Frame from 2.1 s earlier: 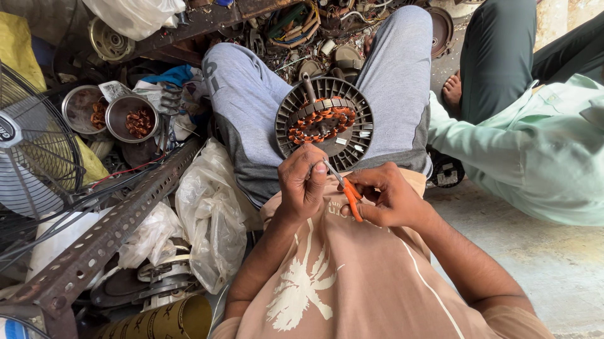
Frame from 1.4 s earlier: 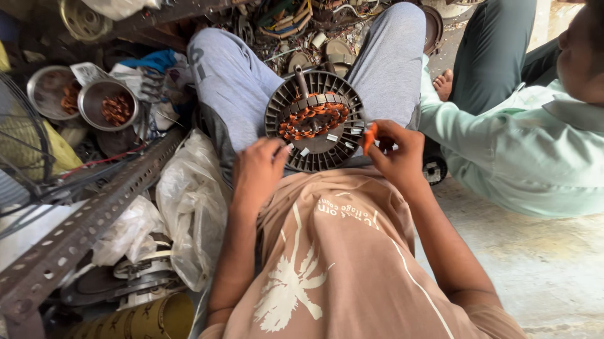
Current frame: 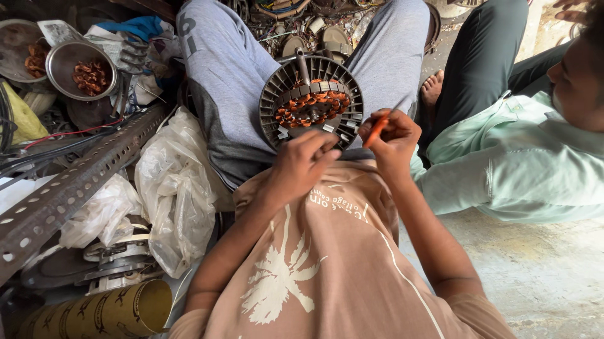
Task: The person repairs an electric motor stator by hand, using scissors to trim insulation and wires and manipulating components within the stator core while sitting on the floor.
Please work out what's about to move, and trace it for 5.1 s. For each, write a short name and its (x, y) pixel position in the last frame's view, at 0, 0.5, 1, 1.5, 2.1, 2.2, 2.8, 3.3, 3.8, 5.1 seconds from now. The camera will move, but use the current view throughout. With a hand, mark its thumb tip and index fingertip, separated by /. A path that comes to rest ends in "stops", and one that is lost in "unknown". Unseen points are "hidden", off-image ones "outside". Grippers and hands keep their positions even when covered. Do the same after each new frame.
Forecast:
orange-handled scissors: (377, 129) (374, 146) (349, 181) (352, 179) (369, 154) (370, 138) (348, 138) (345, 140) (334, 175) (333, 176)
small white insulation piece: hidden (341, 149) (337, 156) (335, 152) (318, 155) (289, 134) hidden hidden hidden hidden
small white insulation piece: hidden hidden hidden hidden hidden hidden hidden (331, 168) (323, 142) (320, 140)
left hand: (338, 152)/(334, 143) (335, 149)/(339, 146) (337, 152)/(333, 151) (336, 153)/(331, 154) (321, 155)/(319, 159) (292, 137)/(285, 134) (299, 141)/(293, 136) (335, 174)/(332, 166) (321, 143)/(320, 149) (315, 146)/(318, 156)
right hand: (366, 127)/(375, 117) (344, 153)/(361, 140) (342, 205)/(339, 171) (358, 198)/(348, 177) (371, 165)/(367, 154) (368, 144)/(366, 131) (338, 142)/(346, 126) (339, 169)/(335, 151) (324, 198)/(329, 170) (323, 200)/(328, 180)

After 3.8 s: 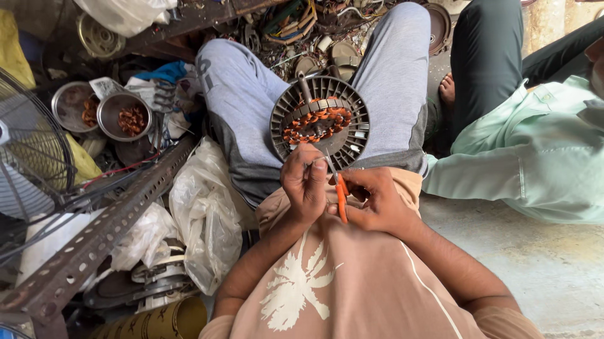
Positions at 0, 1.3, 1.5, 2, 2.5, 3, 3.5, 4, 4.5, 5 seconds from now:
orange-handled scissors: (340, 187) (338, 190) (340, 188) (345, 188) (341, 180) (359, 151) (369, 148) (367, 148) (368, 164) (349, 182)
small white insulation piece: (324, 158) (321, 157) (320, 157) (323, 160) (325, 160) (274, 151) hidden hidden hidden hidden
small white insulation piece: hidden hidden hidden hidden hidden hidden hidden (339, 165) (338, 171) (325, 163)
left hand: (322, 160)/(322, 165) (317, 163)/(321, 172) (318, 164)/(321, 173) (319, 162)/(323, 171) (322, 165)/(327, 174) (276, 151)/(272, 150) (281, 151)/(278, 147) (333, 167)/(329, 161) (335, 171)/(333, 168) (322, 162)/(324, 166)
right hand: (332, 211)/(334, 183) (330, 213)/(334, 194) (332, 211)/(339, 194) (340, 211)/(347, 197) (338, 196)/(343, 189) (366, 161)/(363, 141) (362, 155)/(365, 140) (348, 167)/(354, 149) (346, 178)/(353, 157) (338, 204)/(346, 187)

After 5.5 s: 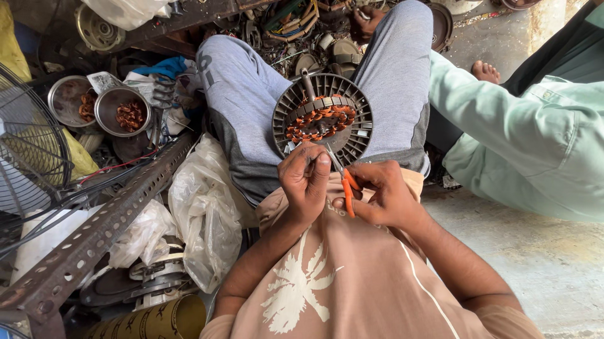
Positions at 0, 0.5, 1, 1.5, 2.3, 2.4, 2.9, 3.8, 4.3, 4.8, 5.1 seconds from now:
orange-handled scissors: (345, 180) (348, 178) (370, 154) (369, 128) (390, 151) (390, 147) (386, 167) (342, 183) (340, 184) (341, 182) (346, 179)
small white insulation piece: (327, 153) (326, 152) (312, 157) (279, 144) hidden hidden hidden hidden hidden hidden hidden
left hand: (324, 154)/(329, 155) (324, 155)/(330, 156) (311, 157)/(312, 156) (272, 139)/(267, 138) (283, 146)/(277, 142) (283, 146)/(276, 143) (325, 155)/(328, 149) (322, 157)/(324, 162) (319, 159)/(323, 166) (317, 157)/(320, 168) (307, 161)/(311, 162)
right hand: (338, 203)/(347, 187) (345, 196)/(352, 187) (361, 172)/(363, 154) (365, 135)/(369, 119) (392, 159)/(392, 168) (395, 154)/(393, 165) (398, 177)/(393, 185) (336, 207)/(345, 191) (335, 205)/(348, 193) (338, 201)/(347, 194) (348, 192)/(349, 180)

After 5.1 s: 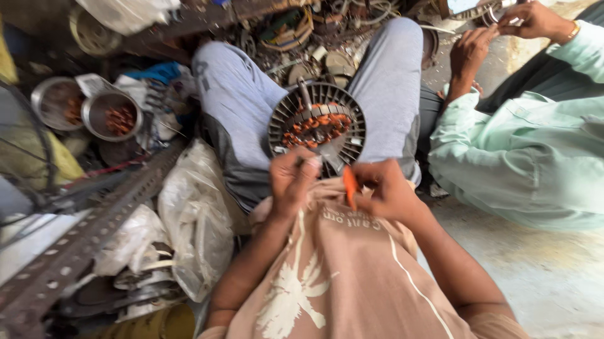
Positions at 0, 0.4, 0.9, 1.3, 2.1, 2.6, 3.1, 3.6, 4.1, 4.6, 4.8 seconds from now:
orange-handled scissors: (347, 179) (339, 191) (367, 160) (383, 146) (382, 143) (388, 164) (353, 179) (350, 179) (353, 183) (362, 131) (354, 138)
small white insulation piece: (316, 159) (312, 158) (308, 157) (282, 145) hidden hidden hidden hidden hidden hidden hidden
small white insulation piece: hidden hidden hidden hidden hidden hidden (327, 145) (330, 149) (330, 154) (273, 152) (275, 158)
left hand: (310, 161)/(313, 162) (308, 160)/(316, 166) (310, 155)/(315, 159) (279, 147)/(277, 143) (292, 153)/(287, 150) (351, 152)/(345, 150) (326, 147)/(325, 154) (331, 152)/(328, 158) (328, 157)/(326, 164) (272, 154)/(264, 156) (275, 161)/(271, 163)
right hand: (349, 192)/(350, 180) (336, 212)/(349, 197) (353, 176)/(358, 164) (373, 162)/(379, 151) (396, 149)/(402, 149) (400, 177)/(390, 167) (350, 202)/(353, 188) (342, 201)/(347, 185) (353, 200)/(359, 193) (360, 132)/(369, 135) (353, 143)/(362, 133)

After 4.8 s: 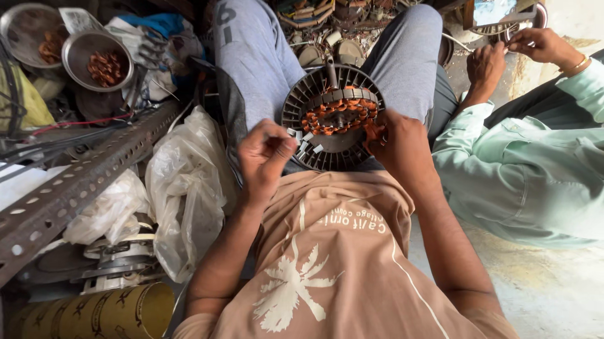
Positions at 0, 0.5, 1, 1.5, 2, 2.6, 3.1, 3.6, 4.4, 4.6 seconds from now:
orange-handled scissors: (370, 131) (353, 124) stops
copper-wound motor stator with shaft: (339, 110) (339, 110) (328, 114) (330, 117) (330, 114) (331, 111) (329, 110) (329, 106) (299, 120) (297, 130)
small white insulation piece: (294, 137) (330, 158) (348, 96) (337, 89) (330, 87) (326, 83) (325, 84) (324, 82) hidden hidden
left hand: (294, 140)/(289, 142) (330, 161)/(326, 164) (318, 108)/(308, 97) (316, 108)/(317, 96) (316, 108)/(318, 96) (323, 106)/(324, 95) (323, 106)/(325, 96) (317, 102)/(322, 90) (295, 134)/(290, 100) (288, 131)/(292, 110)
right hand: (368, 135)/(380, 127) (334, 170)/(339, 161) (354, 92)/(356, 93) (343, 89)/(339, 85) (336, 87)/(336, 81) (331, 84)/(331, 77) (331, 86)/(330, 78) (330, 82)/(328, 77) (318, 111)/(317, 100) (315, 114)/(322, 108)

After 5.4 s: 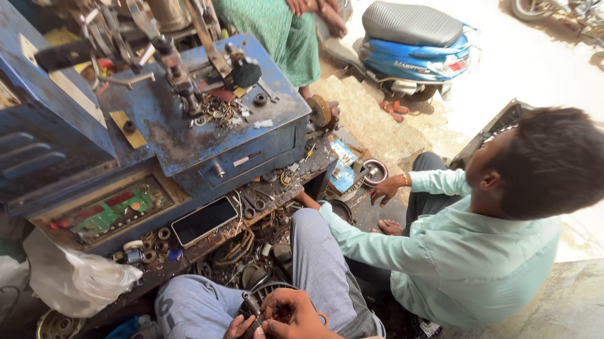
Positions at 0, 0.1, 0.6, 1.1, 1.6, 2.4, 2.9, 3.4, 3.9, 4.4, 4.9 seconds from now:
copper-wound motor stator with shaft: (261, 321) (262, 317) (275, 315) (275, 330) (280, 330) (266, 309) (266, 309) (262, 313) (256, 310) stops
small white insulation piece: hidden hidden hidden hidden hidden outside outside (265, 308) stops
left hand: (263, 317)/(259, 309) (263, 313)/(263, 307) (272, 308)/(269, 301) (276, 306)/(265, 296) (280, 336)/outside outside outside (267, 318)/(247, 312) (253, 317)/(248, 309) (256, 318)/(250, 311) (265, 318)/(256, 315)
right hand: (268, 324)/(274, 320) (268, 323)/(270, 315) (281, 322)/(277, 313) (284, 337)/(280, 321) (292, 333)/(294, 311) outside/(275, 335) outside/(295, 334) (270, 301)/(268, 301) stops

